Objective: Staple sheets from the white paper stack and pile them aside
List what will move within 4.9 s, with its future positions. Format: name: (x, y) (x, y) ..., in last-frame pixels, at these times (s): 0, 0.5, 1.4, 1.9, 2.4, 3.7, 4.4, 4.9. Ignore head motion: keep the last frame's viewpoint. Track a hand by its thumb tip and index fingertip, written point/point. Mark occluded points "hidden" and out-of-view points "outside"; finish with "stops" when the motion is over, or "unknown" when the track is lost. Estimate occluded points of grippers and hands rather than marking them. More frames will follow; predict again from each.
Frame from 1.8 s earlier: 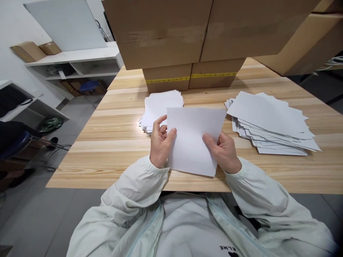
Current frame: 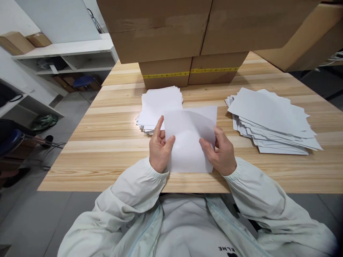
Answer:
set of white paper sheets: (190, 139) (192, 142) (194, 149) (199, 137) (198, 139) (221, 167) (219, 172) (220, 187)
left hand: (179, 136)/(161, 116) (174, 129)/(178, 128) (180, 134)/(189, 138) (186, 136)/(186, 138) (188, 137)/(185, 140) (199, 162)/(202, 158) (200, 162)/(201, 157) (200, 170)/(208, 171)
right hand: (201, 141)/(204, 126) (212, 135)/(209, 137) (206, 136)/(213, 140) (207, 140)/(208, 134) (220, 132)/(217, 138) (233, 115)/(230, 117) (174, 119)/(169, 114) (208, 123)/(205, 110)

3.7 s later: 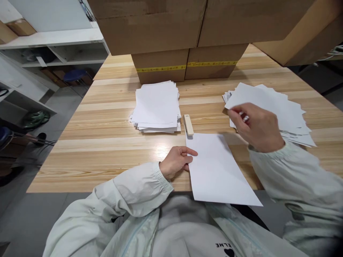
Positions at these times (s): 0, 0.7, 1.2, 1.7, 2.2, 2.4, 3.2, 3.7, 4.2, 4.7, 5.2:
set of white paper sheets: (215, 166) (214, 172) (214, 186) (242, 131) (248, 115) (251, 107) stops
left hand: (194, 160)/(197, 156) (195, 160)/(196, 155) (195, 168)/(203, 169) (194, 145)/(201, 144) (164, 127)/(164, 111) (163, 127)/(163, 111) (150, 116)/(149, 102) (160, 114)/(162, 113) (167, 110)/(162, 117) (167, 112)/(163, 115) (154, 113)/(148, 105)
right hand: (229, 112)/(226, 114) (169, 116)/(164, 110) (203, 121)/(201, 107) (248, 137)/(248, 144) unknown

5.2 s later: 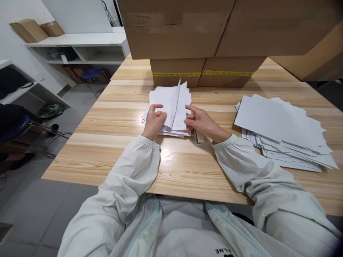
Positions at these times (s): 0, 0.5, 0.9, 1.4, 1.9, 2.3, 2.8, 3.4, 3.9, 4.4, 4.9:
set of white paper sheets: (169, 106) (169, 106) (169, 106) (168, 106) (169, 106) (190, 121) (197, 136) (195, 131) (199, 137) (223, 144) (215, 146)
left hand: (167, 116)/(162, 108) (165, 114)/(160, 107) (160, 113)/(155, 108) (163, 113)/(158, 109) (154, 109)/(153, 104) (155, 103)/(163, 106) (182, 128)/(184, 125) (180, 126)/(184, 122) (186, 128)/(190, 126) (205, 146)/(200, 143) (210, 144)/(200, 141)
right hand: (184, 124)/(181, 106) (185, 124)/(183, 106) (183, 120)/(179, 107) (184, 108)/(183, 98) (184, 112)/(184, 111) (213, 123)/(214, 120) (226, 140)/(227, 139) (255, 126)/(256, 130) (222, 141)/(224, 142) unknown

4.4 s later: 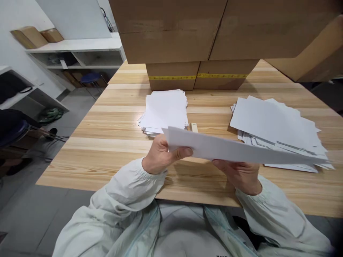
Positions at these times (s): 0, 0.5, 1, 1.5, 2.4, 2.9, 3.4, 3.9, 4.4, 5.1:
set of white paper sheets: (214, 147) (209, 149) (219, 180) (221, 182) (218, 181) (214, 181) (213, 189) (226, 161) (242, 144) (265, 119)
left hand: (196, 150)/(193, 146) (201, 147)/(193, 145) (197, 156)/(187, 143) (198, 166)/(200, 164) (196, 161)/(197, 157) (195, 159)/(192, 153) (196, 166)/(195, 164) (190, 152)/(193, 153) (164, 124)/(165, 120) (168, 130)/(167, 119)

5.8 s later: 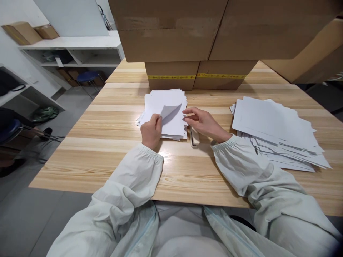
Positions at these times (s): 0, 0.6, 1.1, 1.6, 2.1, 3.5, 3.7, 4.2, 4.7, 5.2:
set of white paper sheets: (167, 109) (176, 114) (181, 126) (172, 131) (173, 133) (190, 136) (191, 135) (183, 134) (198, 132) (196, 133)
left hand: (160, 119)/(161, 121) (180, 136)/(185, 135) (164, 118)/(148, 98) (179, 130)/(174, 121) (176, 126)/(172, 122) unknown
right hand: (185, 120)/(182, 115) (187, 109)/(189, 118) (183, 117)/(183, 118) (170, 139)/(170, 109) (166, 145)/(171, 107) (208, 138)/(204, 146) (207, 139)/(203, 147) (242, 121)/(231, 134) (218, 134)/(215, 145) (214, 135)/(222, 150)

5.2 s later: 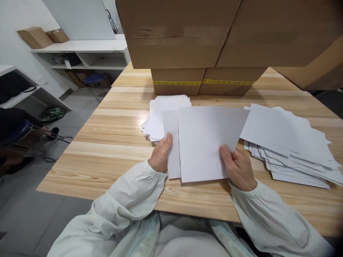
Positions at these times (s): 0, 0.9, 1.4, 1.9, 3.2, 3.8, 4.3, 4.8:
set of white paper sheets: (203, 143) (207, 164) (213, 176) (226, 203) (223, 200) (222, 201) (235, 186) (276, 122)
left hand: (172, 131)/(180, 133) (206, 174)/(199, 161) (205, 172)/(193, 152) (199, 189)/(204, 185) (197, 175)/(202, 170) (199, 176)/(202, 172) (203, 175)/(211, 180) (178, 139)/(178, 132)
right hand: (221, 146)/(228, 162) (210, 168)/(215, 160) (226, 167)/(224, 166) (232, 184)/(230, 172) (185, 126)/(179, 118) (189, 126)/(185, 114) (246, 201)/(244, 199) (284, 127)/(292, 133)

